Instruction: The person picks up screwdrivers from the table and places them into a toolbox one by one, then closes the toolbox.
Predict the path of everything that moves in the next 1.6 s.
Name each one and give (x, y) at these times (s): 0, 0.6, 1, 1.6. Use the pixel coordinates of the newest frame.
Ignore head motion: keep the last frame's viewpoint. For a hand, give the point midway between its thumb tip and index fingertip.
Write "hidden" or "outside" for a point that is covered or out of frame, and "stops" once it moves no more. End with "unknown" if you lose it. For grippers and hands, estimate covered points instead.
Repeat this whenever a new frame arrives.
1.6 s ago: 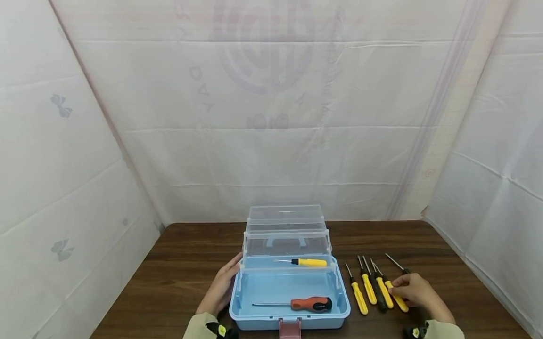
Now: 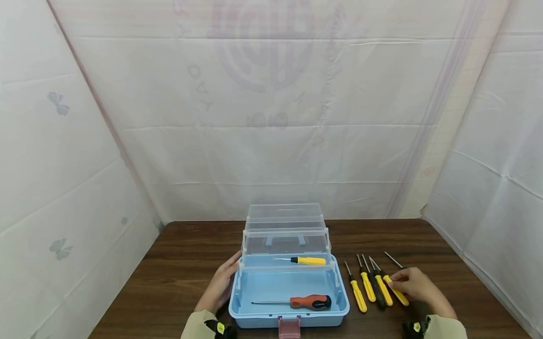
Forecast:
yellow screwdriver with black collar: (390, 283) (386, 277) (378, 269) (366, 261)
right hand: (384, 285) (379, 278) (373, 271) (360, 263)

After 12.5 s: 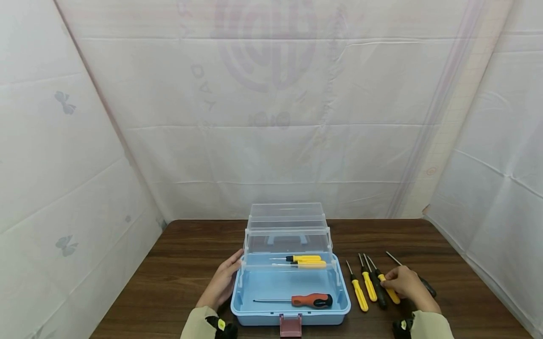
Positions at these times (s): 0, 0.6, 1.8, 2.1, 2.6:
yellow screwdriver with black collar: (385, 282) (385, 280) (378, 268) (372, 262) (362, 256)
right hand: (379, 285) (379, 284) (372, 269) (366, 264) (356, 258)

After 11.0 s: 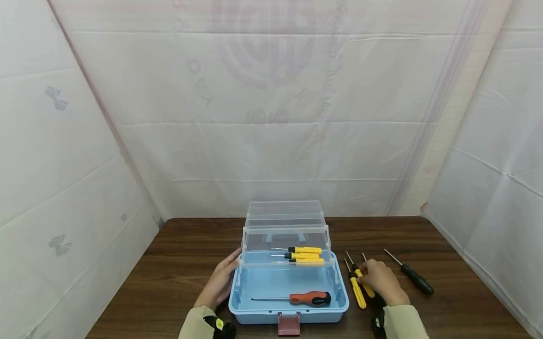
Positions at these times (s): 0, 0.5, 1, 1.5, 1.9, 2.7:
yellow screwdriver with black collar: (361, 277) (360, 277) (360, 277) (361, 273) (361, 269) (356, 257)
right hand: (354, 278) (353, 278) (354, 279) (354, 275) (354, 270) (350, 259)

